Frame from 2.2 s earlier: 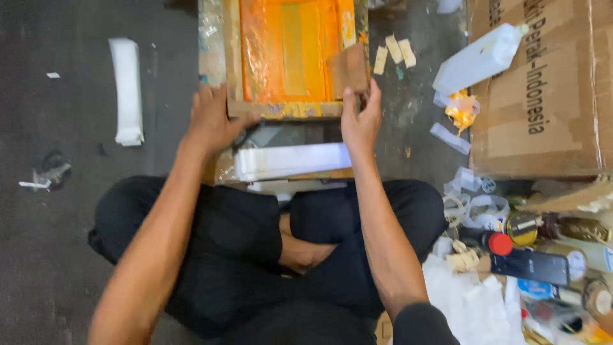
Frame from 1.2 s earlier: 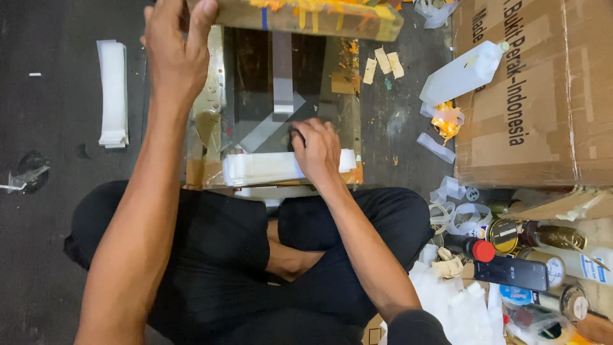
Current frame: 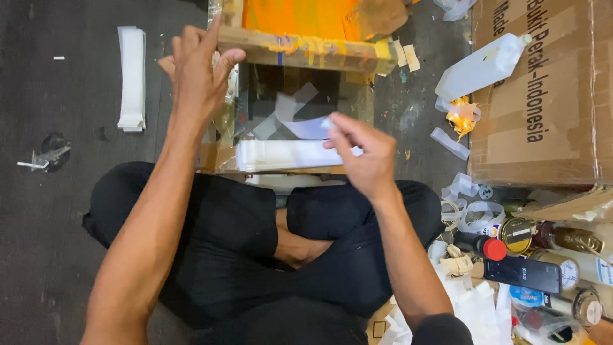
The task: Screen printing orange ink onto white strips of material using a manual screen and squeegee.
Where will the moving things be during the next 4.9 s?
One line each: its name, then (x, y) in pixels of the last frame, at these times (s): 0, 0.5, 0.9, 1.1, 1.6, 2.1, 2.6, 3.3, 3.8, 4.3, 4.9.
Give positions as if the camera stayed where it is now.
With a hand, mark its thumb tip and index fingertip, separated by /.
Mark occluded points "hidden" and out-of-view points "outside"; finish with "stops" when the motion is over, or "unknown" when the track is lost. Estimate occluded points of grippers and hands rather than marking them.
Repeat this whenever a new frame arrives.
wooden printing screen with orange ink: (306, 24) (294, 39) (295, 26) stops
translucent white strip: (308, 127) (317, 88) (261, 41) (169, 41) (136, 75) (169, 92) (169, 93) (167, 89) (165, 92) (164, 87) (154, 84)
stack of white strips: (132, 79) (132, 79) (132, 79) (132, 79) (132, 79) (132, 79) (137, 86) (131, 79) (128, 80) (128, 75) (120, 72)
left hand: (245, 52)/(221, 15) (251, 99)/(226, 70) (204, 79)/(203, 66) (111, 38)/(175, 61) (126, 111)/(141, 119) (141, 119)/(137, 119) (160, 96)/(154, 89) (163, 93)/(157, 90) (166, 91)/(158, 80) (166, 101)/(162, 100) (146, 84)/(140, 78)
right hand: (332, 135)/(331, 118) (356, 72)/(356, 57) (283, 39)/(280, 22) (185, 52)/(172, 34) (151, 86)/(165, 82) (175, 94)/(183, 89) (181, 100)/(186, 92) (176, 97)/(184, 87) (173, 94)/(174, 80) (179, 91)/(181, 81) (177, 81)/(171, 74)

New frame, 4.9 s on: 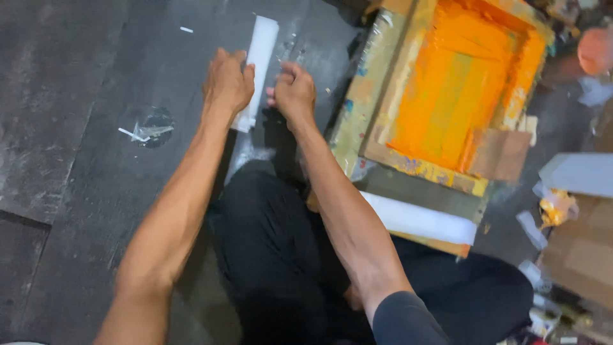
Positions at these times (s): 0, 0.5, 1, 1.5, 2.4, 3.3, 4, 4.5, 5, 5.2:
wooden printing screen with orange ink: (456, 86) (456, 86) (456, 86) (456, 86) (456, 86) (484, 74) (530, 59) (540, 57) (543, 60) (541, 62)
translucent white strip: hidden hidden (378, 202) (379, 201) (460, 179) (427, 212) (434, 119) (433, 112) stops
stack of white strips: (257, 74) (366, 177) stops
left hand: (249, 68)/(244, 57) (368, 187)/(372, 174) (342, 190)/(353, 176) (363, 181)/(368, 176) (399, 181)/(405, 172) (417, 93)/(413, 52) (476, 61)/(469, 20) (479, 70)/(462, 29) (482, 69)/(464, 31) (482, 74)/(461, 32)
right hand: (285, 79)/(279, 66) (415, 194)/(416, 182) (383, 203)/(393, 193) (384, 198)/(391, 184) (469, 162)/(475, 148) (425, 187)/(409, 192) (409, 164)/(414, 145) (406, 152)/(412, 134) stops

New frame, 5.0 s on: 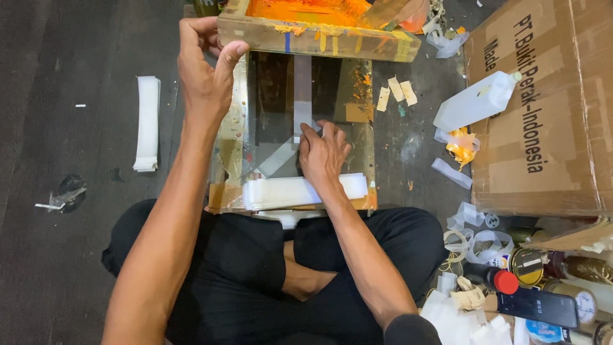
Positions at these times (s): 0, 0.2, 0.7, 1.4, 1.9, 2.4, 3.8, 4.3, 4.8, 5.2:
wooden printing screen with orange ink: (319, 24) (318, 25) (318, 26) (316, 28) (316, 28) (307, 61) (300, 89) (300, 87) (301, 105) (298, 81)
brown wooden squeegee: (391, 12) (391, 12) (391, 12) (391, 12) (391, 12) (391, 12) (346, 101) (303, 61) (294, 133) (297, 119)
translucent white strip: (303, 98) (302, 99) (300, 99) (300, 99) (299, 98) (299, 121) hidden hidden hidden hidden
left hand: (250, 43)/(225, 25) (250, 46)/(223, 26) (249, 46)/(224, 28) (249, 47)/(224, 29) (250, 45)/(225, 26) (256, 102)/(229, 85) (263, 97)/(244, 91) (260, 102)/(244, 91) (251, 100)/(239, 82) (254, 110)/(237, 87)
right hand: (304, 138)/(303, 125) (304, 138)/(302, 125) (304, 136)/(302, 123) (303, 136)/(301, 125) (304, 137)/(302, 125) (305, 158)/(304, 149) (345, 117)/(356, 96) (312, 77)/(304, 60) (311, 144)/(302, 129) (312, 132)/(302, 122)

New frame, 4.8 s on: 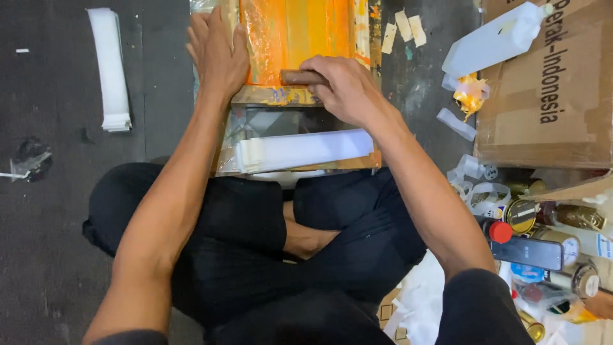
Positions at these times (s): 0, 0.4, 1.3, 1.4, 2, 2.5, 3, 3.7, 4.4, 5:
wooden printing screen with orange ink: (299, 38) (296, 6) (296, 18) (296, 20) (300, 11) (298, 16) (296, 27) (298, 7) (294, 28) (296, 9)
brown wooden squeegee: (305, 78) (307, 60) (303, 52) (303, 55) outside (302, 23) (304, 71) outside (300, 71) outside
left hand: (239, 32)/(222, 7) (243, 46)/(220, 14) (249, 35)/(218, 2) (246, 35)/(217, 1) (247, 39)/(226, 10) (245, 33)/(227, 9) (243, 30)/(222, 5) (247, 30)/(229, 9) (241, 29)/(222, 4) (245, 33)/(226, 10)
right hand: (318, 90)/(307, 71) (318, 75)/(306, 62) (317, 66)/(303, 46) (318, 69)/(304, 48) outside (314, 39)/(305, 28) (318, 87)/(307, 75) (312, 0)/outside (314, 85)/(307, 78) outside

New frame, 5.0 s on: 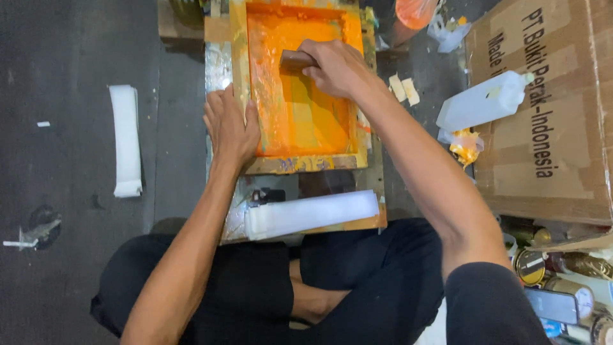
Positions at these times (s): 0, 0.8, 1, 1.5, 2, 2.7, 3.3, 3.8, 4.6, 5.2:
wooden printing screen with orange ink: (299, 84) (298, 106) (297, 105) (296, 104) (302, 89) (297, 104) (296, 84) (295, 94) (294, 95) (295, 85)
brown wooden squeegee: (303, 60) (310, 137) (310, 138) (310, 144) (303, 58) (305, 137) (307, 135) (299, 74) (305, 142) (298, 60)
left hand: (251, 106)/(234, 87) (248, 100)/(230, 81) (248, 100)/(230, 81) (248, 102)/(230, 82) (254, 112)/(235, 92) (246, 103)/(228, 83) (248, 101)/(231, 84) (249, 92)/(226, 69) (246, 107)/(224, 79) (249, 102)/(227, 74)
right hand: (312, 70)/(306, 60) (321, 144)/(319, 137) (321, 145)/(317, 138) (321, 152)/(313, 144) (310, 69)/(306, 58) (315, 145)/(309, 139) (314, 143)/(311, 140) (303, 80)/(303, 79) (316, 150)/(308, 142) (303, 63)/(306, 64)

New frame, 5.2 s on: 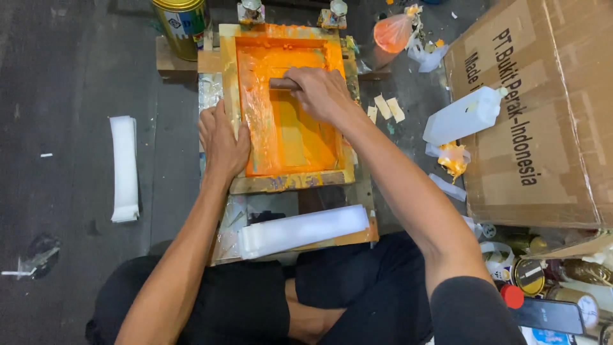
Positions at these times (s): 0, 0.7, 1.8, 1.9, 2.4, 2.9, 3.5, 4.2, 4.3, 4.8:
wooden printing screen with orange ink: (287, 107) (284, 121) (286, 105) (286, 110) (288, 106) (292, 114) (290, 108) stops
brown wooden squeegee: (289, 84) (296, 156) (292, 114) (293, 132) (301, 159) (295, 91) (298, 154) (296, 100) (294, 87) (298, 141)
right hand: (294, 87)/(297, 88) (309, 161)/(298, 154) (297, 121)/(300, 120) (300, 136)/(300, 135) (313, 163)/(303, 159) (301, 99)/(294, 92) (310, 159)/(300, 150) (303, 106)/(298, 104) (299, 96)/(295, 89) (310, 146)/(300, 141)

